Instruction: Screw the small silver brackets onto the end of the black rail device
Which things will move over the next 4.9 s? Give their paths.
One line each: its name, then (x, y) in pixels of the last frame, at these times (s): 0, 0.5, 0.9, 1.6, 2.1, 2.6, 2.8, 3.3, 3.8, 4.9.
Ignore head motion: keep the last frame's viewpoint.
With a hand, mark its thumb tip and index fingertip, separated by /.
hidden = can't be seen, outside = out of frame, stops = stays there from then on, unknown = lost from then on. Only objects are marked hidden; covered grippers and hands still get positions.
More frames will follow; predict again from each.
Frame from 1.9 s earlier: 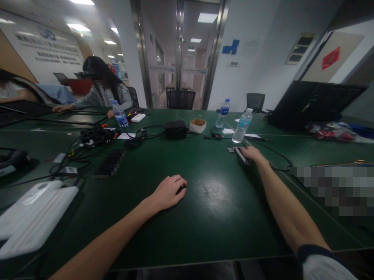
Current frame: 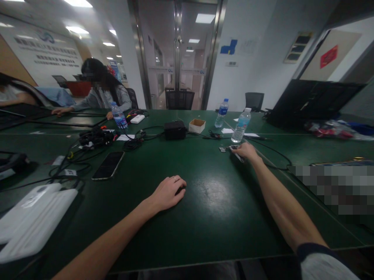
black and white rail device: (238, 155) (238, 151) (238, 148) (241, 150) (245, 151) (244, 152) (243, 153) (243, 152) (238, 149) (195, 206)

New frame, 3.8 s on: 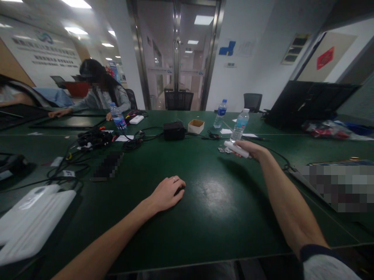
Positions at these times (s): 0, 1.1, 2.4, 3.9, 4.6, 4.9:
black and white rail device: (237, 149) (194, 208) stops
small silver bracket: (221, 150) (222, 151) (203, 168) stops
right hand: (232, 145)/(232, 149) (225, 145)/(234, 144) (208, 172)/(203, 165) (221, 172)/(223, 172) (225, 175)/(222, 175) (225, 175)/(224, 176)

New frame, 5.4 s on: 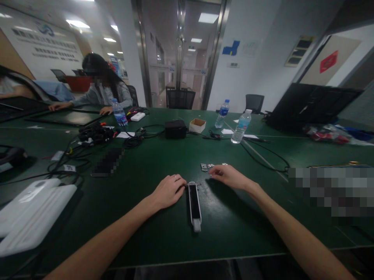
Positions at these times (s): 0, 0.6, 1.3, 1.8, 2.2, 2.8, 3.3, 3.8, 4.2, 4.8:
right hand: (212, 176)/(209, 176) (202, 186)/(201, 185) (196, 189)/(197, 185) (200, 188)/(199, 186) (201, 188)/(200, 186) (223, 172)/(221, 172) (225, 175)/(224, 175) (224, 176)/(223, 176) (227, 176)/(226, 176) (211, 180)/(211, 181)

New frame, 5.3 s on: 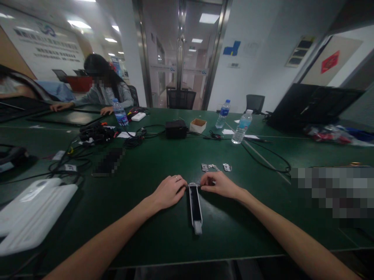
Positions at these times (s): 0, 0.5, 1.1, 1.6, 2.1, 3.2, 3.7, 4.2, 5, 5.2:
right hand: (201, 189)/(202, 187) (201, 190)/(201, 186) (198, 190)/(199, 186) (199, 190)/(198, 187) (209, 175)/(208, 174) (222, 174)/(221, 174) (208, 182)/(207, 182) (203, 189)/(203, 188) (200, 189)/(199, 184) (201, 189)/(200, 185)

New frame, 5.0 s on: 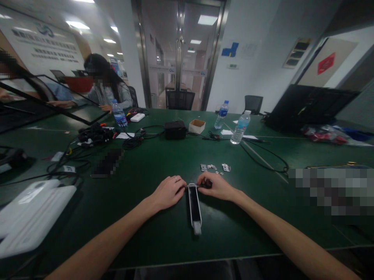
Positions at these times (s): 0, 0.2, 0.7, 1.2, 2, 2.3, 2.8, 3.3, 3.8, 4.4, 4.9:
right hand: (200, 190)/(198, 185) (200, 189)/(199, 185) (200, 190)/(199, 186) (199, 189)/(198, 187) (198, 189)/(197, 187) (199, 188)/(197, 187) (199, 189)/(198, 188) (218, 166)/(216, 166) (217, 167)/(215, 167) (211, 167)/(209, 165) (211, 167)/(211, 167)

